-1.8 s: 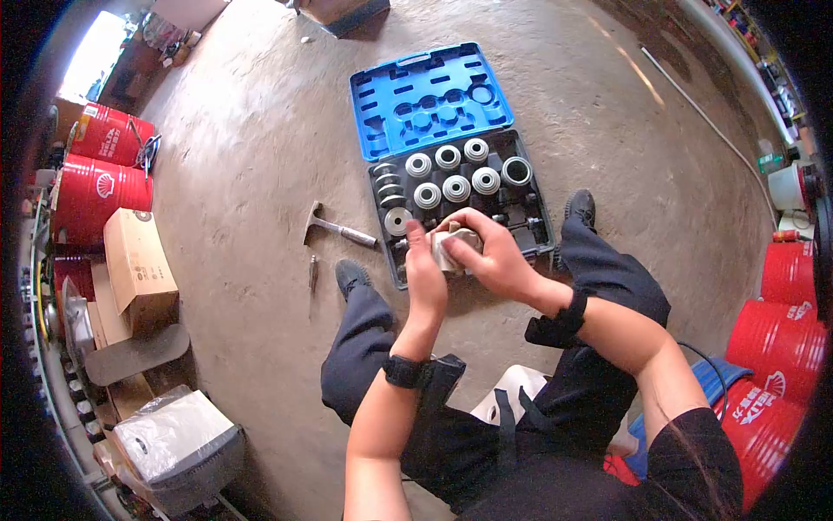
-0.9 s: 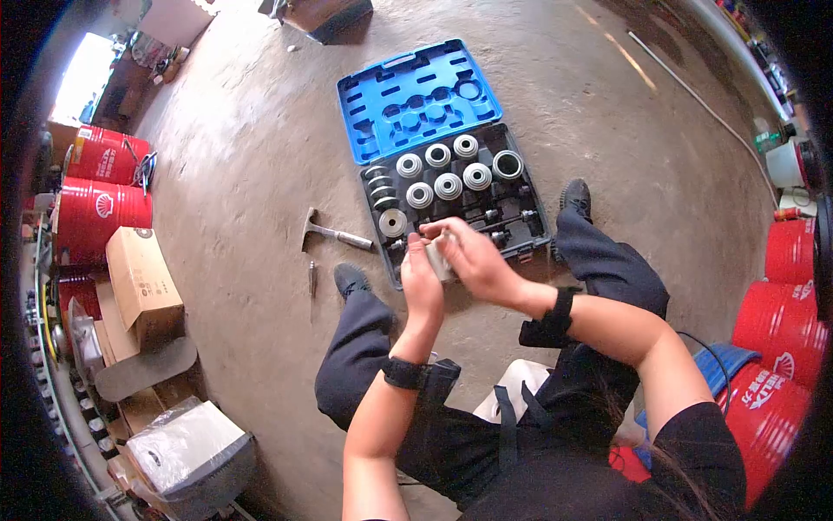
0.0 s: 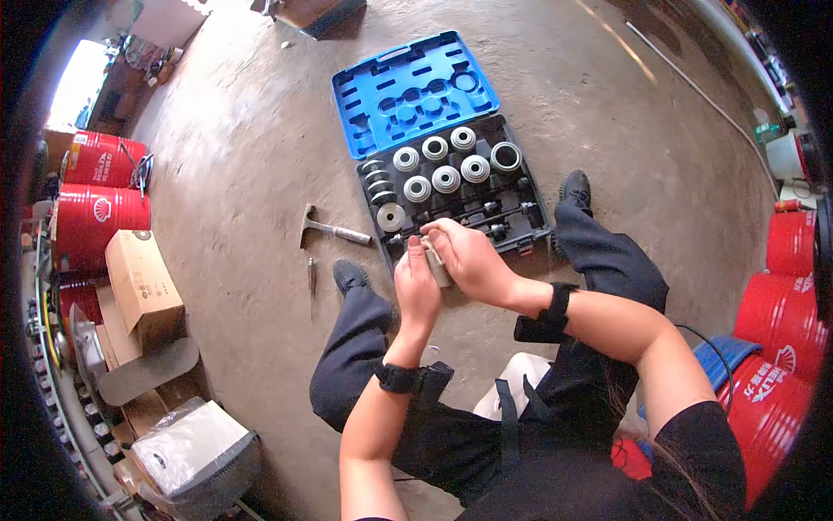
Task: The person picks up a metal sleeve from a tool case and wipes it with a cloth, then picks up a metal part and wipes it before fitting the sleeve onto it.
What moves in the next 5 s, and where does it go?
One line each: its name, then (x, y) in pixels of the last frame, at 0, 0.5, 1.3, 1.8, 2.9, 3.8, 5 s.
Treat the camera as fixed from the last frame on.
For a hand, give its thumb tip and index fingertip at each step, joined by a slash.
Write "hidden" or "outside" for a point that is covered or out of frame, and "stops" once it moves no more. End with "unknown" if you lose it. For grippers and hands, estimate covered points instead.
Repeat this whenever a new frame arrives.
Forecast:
silver metal sleeve: (437, 268) (420, 266) (432, 274) (442, 261) (424, 257) (422, 248) (378, 263)
gray-white cloth: (432, 250) (436, 250) (427, 258) (440, 248) (451, 248) (439, 238) (433, 244)
left hand: (409, 238)/(439, 249) (394, 235)/(428, 241) (399, 237)/(428, 243) (424, 233)/(437, 246) (439, 267)/(417, 239) (424, 244)/(428, 238) (344, 244)/(385, 246)
right hand: (436, 234)/(429, 232) (428, 240)/(413, 245) (429, 254)/(420, 233) (439, 246)/(434, 228) (440, 219)/(430, 232) (439, 220)/(416, 221) (437, 221)/(430, 229)

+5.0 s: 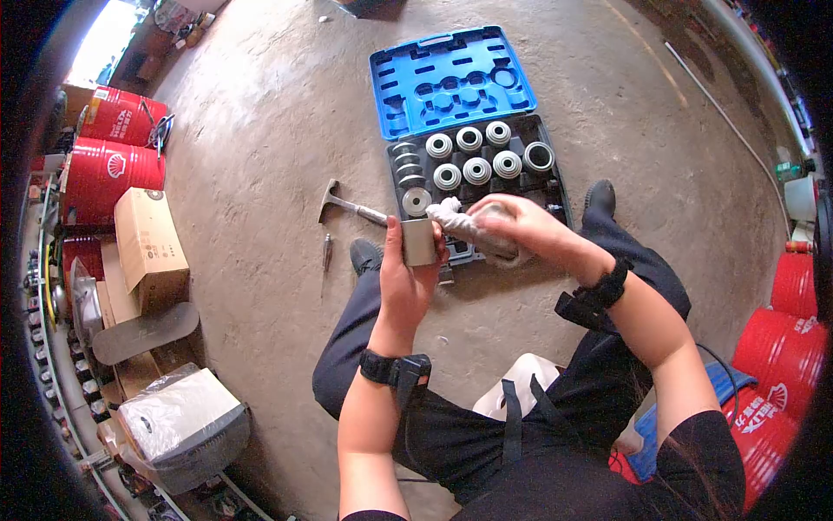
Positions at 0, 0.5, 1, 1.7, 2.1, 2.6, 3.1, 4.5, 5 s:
silver metal sleeve: (418, 242) (440, 241) (469, 247) (464, 252) (481, 256) (469, 258) (478, 261) (457, 264) (459, 271)
gray-white cloth: (476, 231) (467, 241) (485, 220) (494, 222) (494, 221) (472, 227) (485, 224) (502, 258) (488, 255)
left hand: (384, 219)/(428, 226) (409, 220)/(449, 217) (445, 221)/(475, 223) (434, 225)/(477, 221) (462, 259)/(482, 243) (436, 241)/(463, 236) (443, 244)/(469, 247) (431, 222)/(470, 255) (448, 225)/(474, 234)
right hand: (486, 207)/(474, 215) (462, 253)/(470, 232) (477, 210)/(476, 210) (494, 190)/(468, 201) (491, 192)/(472, 204) (466, 225)/(463, 225) (471, 218)/(464, 220) (489, 282)/(484, 269) (476, 277)/(471, 262)

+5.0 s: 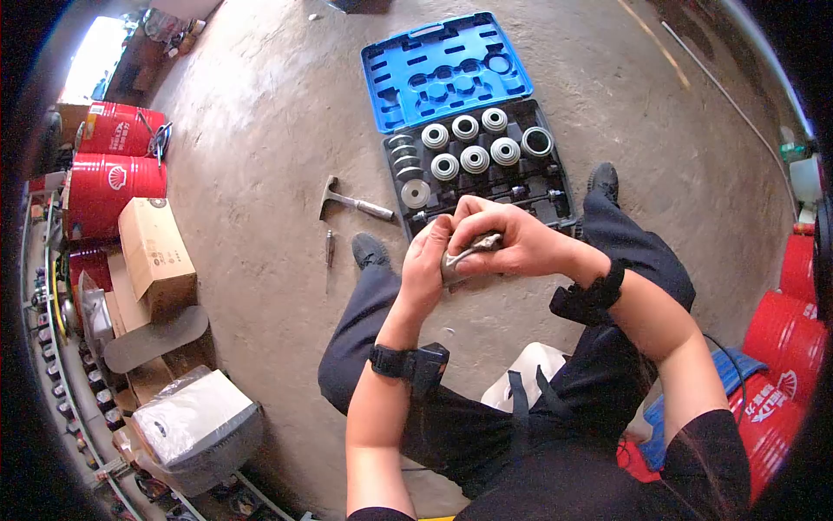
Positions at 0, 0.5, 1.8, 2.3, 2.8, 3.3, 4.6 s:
silver metal sleeve: (450, 264) (446, 235) (462, 238) (460, 233) (457, 229) (456, 225) (471, 245)
gray-white cloth: (476, 247) (490, 230) (481, 217) (488, 215) (487, 223) (486, 216) (496, 257)
left hand: (437, 218)/(465, 226) (413, 205)/(453, 212) (468, 258)/(459, 223) (479, 254)/(458, 214) (475, 248)/(449, 210) (476, 246)/(451, 207) (486, 264)/(491, 243)
right hand: (464, 271)/(459, 255) (476, 198)/(468, 206) (479, 226)/(460, 213) (474, 202)/(465, 199) (468, 214)/(464, 206) (463, 225)/(461, 217) (473, 273)/(473, 241)

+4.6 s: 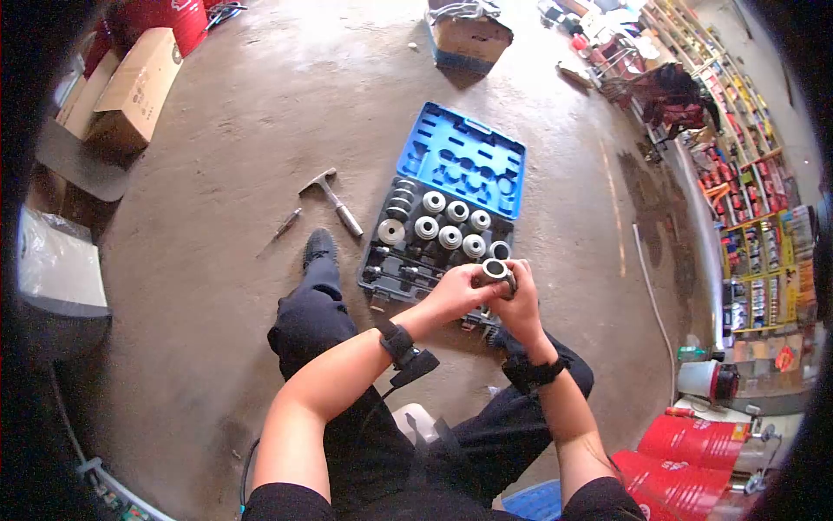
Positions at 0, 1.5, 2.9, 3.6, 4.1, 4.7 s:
silver metal sleeve: (492, 272) (482, 293) (457, 310) (480, 311) (479, 336) (478, 371)
gray-white cloth: (508, 285) (509, 318) (452, 368) outside (484, 465) (501, 401)
left hand: (501, 287)/(500, 279) (471, 255)/(493, 274) (447, 262)/(467, 300) (484, 282)/(500, 288) unknown
right hand: (485, 289)/(498, 269) (491, 301)/(494, 290) (459, 374)/(458, 364) outside unknown

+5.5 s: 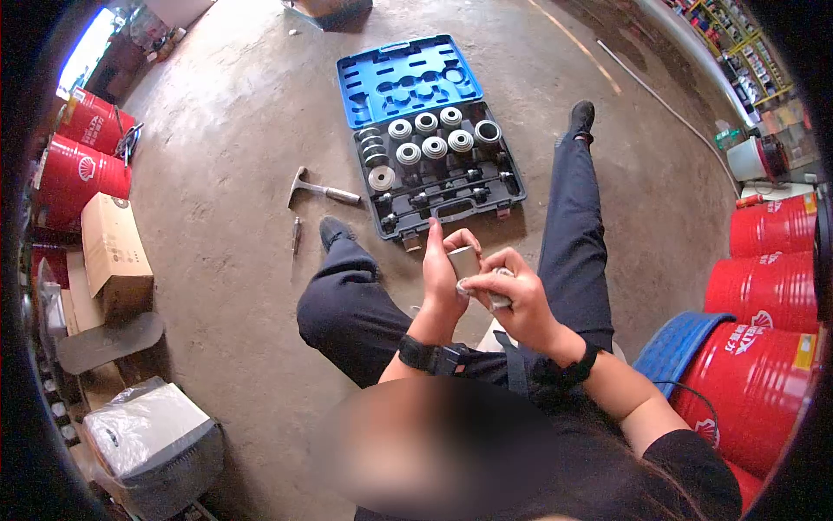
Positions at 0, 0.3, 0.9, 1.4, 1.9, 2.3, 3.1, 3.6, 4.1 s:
silver metal sleeve: (465, 266) (464, 269) (460, 249) (467, 239) (469, 252) (473, 241) (488, 255) (475, 250) (471, 241)
gray-white cloth: (493, 289) (494, 281) (519, 261) (510, 289) (485, 276) (491, 276) (516, 254) (511, 277) (535, 254)
left hand: (431, 218)/(470, 250) (431, 218)/(471, 249) (440, 212)/(469, 231) (441, 210)/(464, 224) (444, 219)/(468, 237) (448, 212)/(472, 229) (475, 216)/(498, 239) (457, 214)/(484, 238) (450, 212)/(478, 231)
right hand: (479, 295)/(466, 283) (480, 282)/(472, 269) (518, 242)/(506, 226) (501, 253)/(481, 264) (488, 279)/(477, 257) (479, 285)/(472, 253) (520, 245)/(509, 232) (519, 266)/(509, 264) (545, 227)/(526, 217)

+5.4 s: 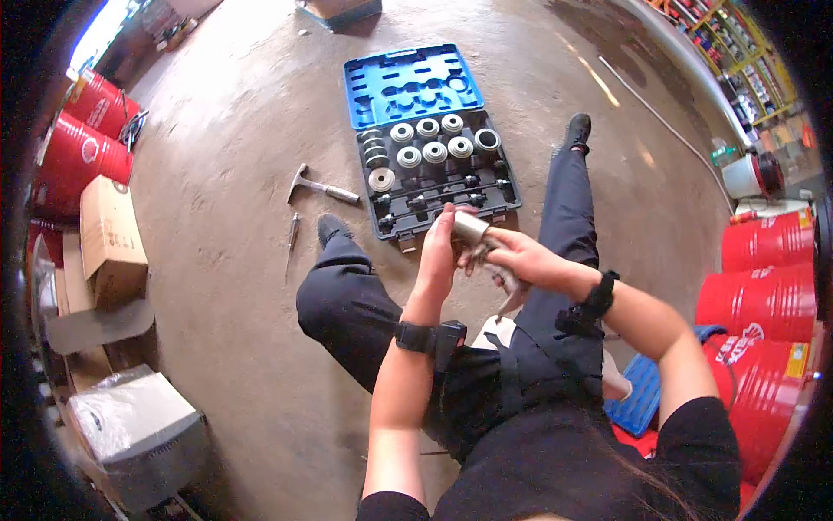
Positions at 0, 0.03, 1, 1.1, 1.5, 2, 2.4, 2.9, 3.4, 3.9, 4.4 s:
silver metal sleeve: (470, 228) (471, 223) (480, 232) (475, 235) (452, 227) (462, 234) (463, 238) (465, 238) (471, 234) (479, 231) (481, 236)
gray-white cloth: (502, 274) (505, 267) (524, 276) (508, 285) (506, 254) (485, 243) (482, 249) (494, 257) (489, 244) (520, 242) (511, 255)
left hand: (453, 207)/(477, 219) (453, 206)/(478, 214) (490, 219)/(486, 228) (486, 218)/(482, 233) (432, 201)/(460, 231) (444, 209)/(465, 236) (445, 214)/(468, 238) (447, 214)/(467, 246) (454, 213)/(475, 234) (481, 225)/(483, 216) (494, 233)/(484, 224)
right hand: (492, 254)/(474, 243) (497, 246)/(476, 240) (505, 252)/(489, 251) (494, 260)/(480, 258) (511, 262)/(493, 242) (489, 248)/(489, 222) (477, 234)/(486, 227) (489, 226)/(485, 231) (488, 225)/(494, 225) (524, 216)/(517, 216) (510, 237)/(500, 233)

